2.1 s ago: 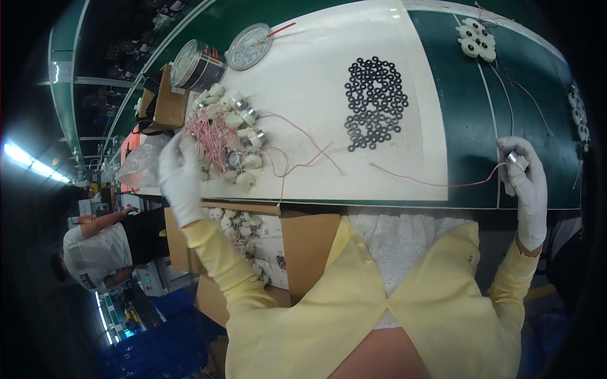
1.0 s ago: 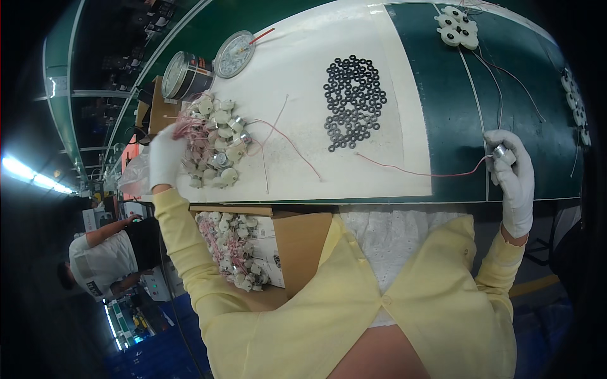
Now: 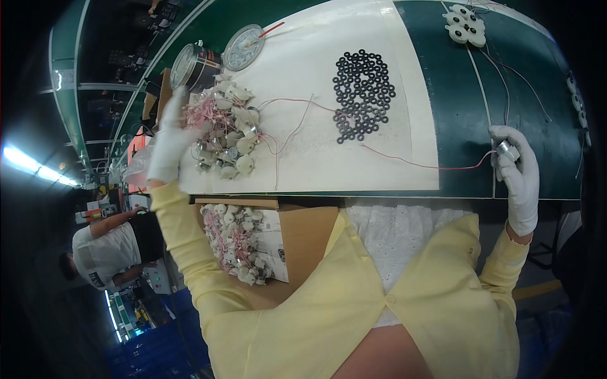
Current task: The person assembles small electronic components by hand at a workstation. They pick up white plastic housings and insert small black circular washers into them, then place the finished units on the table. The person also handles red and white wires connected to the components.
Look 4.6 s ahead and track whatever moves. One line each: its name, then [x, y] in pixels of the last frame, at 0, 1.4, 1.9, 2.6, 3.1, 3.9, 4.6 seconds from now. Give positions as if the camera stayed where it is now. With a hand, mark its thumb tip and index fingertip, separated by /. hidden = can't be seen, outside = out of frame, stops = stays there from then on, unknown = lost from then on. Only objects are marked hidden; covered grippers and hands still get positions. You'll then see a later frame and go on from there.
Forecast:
small motor with white housing and wires: [507, 152] [504, 156] [504, 156] [502, 154] [501, 153] [504, 154] [543, 168]
left hand: [196, 116]/[181, 87] [160, 110]/[150, 91] [135, 103]/[127, 92] [195, 120]/[178, 93] [164, 118]/[147, 100] [203, 132]/[195, 112] [253, 164]/[247, 138]
right hand: [501, 160]/[489, 130] [493, 166]/[486, 133] [492, 166]/[486, 132] [492, 165]/[484, 131] [492, 165]/[485, 131] [492, 165]/[485, 128] [524, 187]/[529, 140]

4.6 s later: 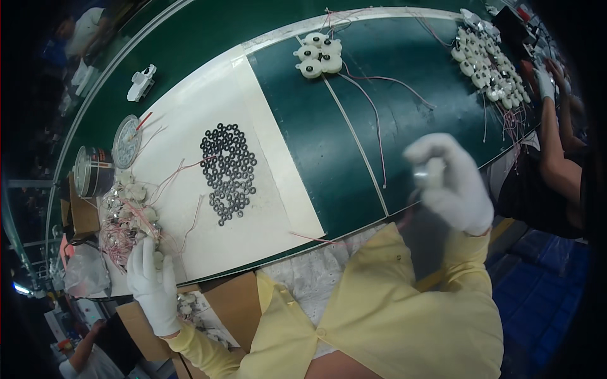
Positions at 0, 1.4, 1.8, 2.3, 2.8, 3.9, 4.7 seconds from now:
small motor with white housing and wires: [429, 174] [341, 30] [332, 35] stops
small motor with white housing and wires: [156, 259] [180, 265] [175, 270] [126, 309] [206, 241] [210, 231] [222, 251]
left hand: [163, 260]/[148, 240] [187, 263]/[165, 253] [188, 263]/[165, 257] [112, 327]/[98, 288] [220, 234]/[203, 218] [213, 236]/[204, 217] [218, 256]/[214, 242]
right hand: [416, 197]/[409, 147] [364, 33]/[340, 23] [364, 21]/[342, 4] [330, 223]/[308, 200] [310, 229]/[285, 218] [318, 247]/[284, 234] [317, 247]/[284, 234]

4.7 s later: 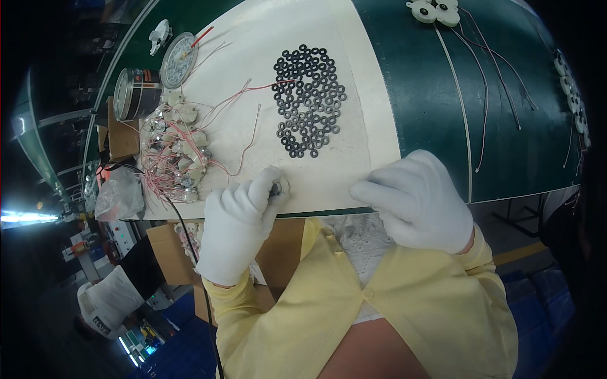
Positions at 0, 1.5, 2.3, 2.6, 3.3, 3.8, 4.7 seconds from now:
small motor with white housing and wires: [277, 189] [310, 209] [485, 44] [466, 8] stops
small motor with white housing and wires: hidden hidden hidden hidden hidden [173, 99] [46, 219]
small black washer: hidden hidden [483, 37] [463, 6] [469, 6] stops
left hand: [272, 195]/[271, 180] [306, 204]/[317, 176] [327, 216]/[333, 191] [330, 217]/[339, 196] [177, 101]/[179, 94] [198, 110]/[186, 107] [35, 229]/[38, 189]
right hand: [388, 211]/[360, 189] [311, 220]/[290, 198] [477, 57]/[473, 31] [468, 20]/outside [497, 29]/[491, 13] [520, 66]/[512, 45] [525, 187]/[521, 157]

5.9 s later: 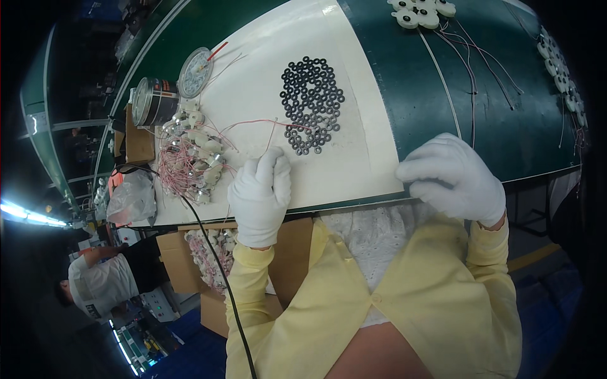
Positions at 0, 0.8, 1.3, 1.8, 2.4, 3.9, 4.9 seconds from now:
small motor with white housing and wires: [278, 161] [266, 143] [270, 144] [265, 165] [259, 168] [250, 163] [175, 222]
left hand: [279, 160]/[275, 152] [268, 141]/[268, 131] [276, 144]/[269, 128] [271, 156]/[264, 158] [255, 160]/[261, 154] [257, 160]/[254, 146] [164, 218]/[174, 187]
right hand: [418, 191]/[405, 178] [416, 203]/[405, 189] [412, 195]/[406, 187] [412, 196]/[406, 188] [412, 197]/[406, 187] [324, 351]/[314, 341] outside/[320, 376]

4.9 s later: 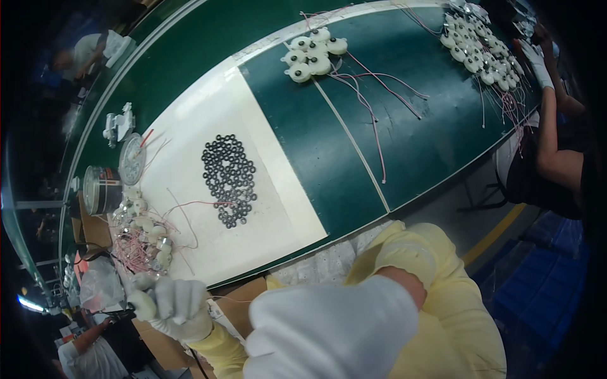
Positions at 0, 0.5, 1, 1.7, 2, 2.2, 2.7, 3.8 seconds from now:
small motor with white housing and wires: [142, 303] [313, 269] [363, 59] [352, 66] [338, 62] stops
small motor with white housing and wires: hidden hidden hidden hidden hidden hidden [134, 195] [92, 253]
small black washer: hidden [324, 257] [365, 53] [352, 58] [340, 56] stops
left hand: [132, 301]/[133, 275] [289, 265]/[319, 230] [366, 285]/[382, 244] [355, 276]/[373, 238] [348, 281]/[369, 240] [250, 255]/[253, 203] [137, 188]/[136, 186] [84, 252]/[71, 233]
right hand: outside [309, 282]/[275, 252] [368, 75]/[351, 47] [364, 71]/[365, 63] [368, 60]/[357, 62] [403, 60]/[387, 52] [390, 176]/[371, 167] [376, 185]/[356, 180]

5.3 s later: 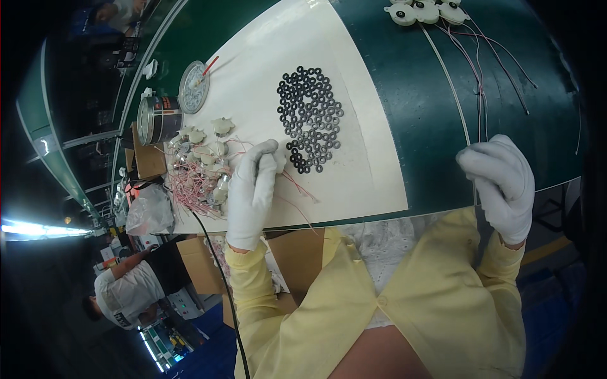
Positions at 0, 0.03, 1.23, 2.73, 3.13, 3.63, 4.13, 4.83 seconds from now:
small motor with white housing and wires: [274, 161] [274, 161] [276, 165] [235, 166] [291, 197] [492, 28] [466, 13] [474, 13]
small motor with white housing and wires: [222, 126] [222, 126] [222, 126] [222, 126] [222, 126] [222, 126] [222, 126] [245, 113]
small black washer: hidden hidden hidden [229, 159] [290, 189] [494, 22] [464, 7] [473, 7]
left hand: [267, 157]/[272, 147] [267, 158]/[270, 147] [282, 166]/[279, 154] [208, 179]/[229, 150] [258, 208]/[279, 172] [363, 232]/[381, 209] [349, 227]/[365, 207] [245, 116]/[234, 118]
right hand: [478, 175]/[464, 159] [478, 175]/[464, 158] [475, 178]/[461, 162] [419, 173]/[397, 159] [283, 237]/[273, 192] [492, 43]/[481, 9] [477, 23]/outside unknown

